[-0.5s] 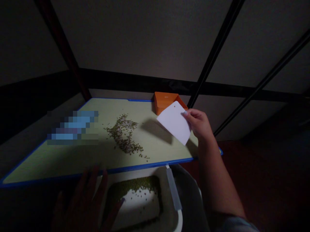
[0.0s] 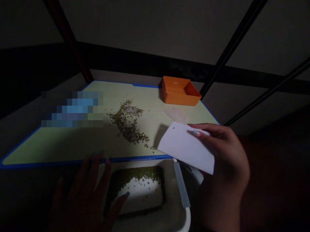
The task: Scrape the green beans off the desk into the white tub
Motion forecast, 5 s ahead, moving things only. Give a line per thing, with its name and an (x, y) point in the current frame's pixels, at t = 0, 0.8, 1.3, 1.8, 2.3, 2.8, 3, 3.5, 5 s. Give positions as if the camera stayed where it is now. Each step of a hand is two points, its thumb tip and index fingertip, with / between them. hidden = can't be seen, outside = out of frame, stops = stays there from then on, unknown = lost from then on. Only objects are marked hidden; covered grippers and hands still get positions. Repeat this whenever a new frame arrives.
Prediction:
white plastic scraper: (187, 146) (185, 148) (184, 146) (180, 146) (180, 145) (183, 144) (179, 144) (188, 131) (177, 145)
right hand: (193, 132)/(191, 127) (191, 135)/(188, 131) (191, 133)/(188, 130) (187, 133)/(185, 130) (187, 133)/(184, 130) (191, 132)/(190, 128) (186, 133)/(185, 130) (196, 124)/(196, 123) (185, 133)/(183, 131)

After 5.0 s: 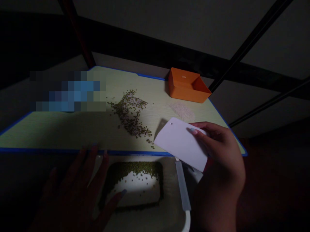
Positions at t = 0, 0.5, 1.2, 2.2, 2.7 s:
left hand: (113, 191)/(109, 157) (114, 191)/(109, 159) (121, 192)/(110, 157) (114, 190)/(108, 158) (120, 192)/(110, 158)

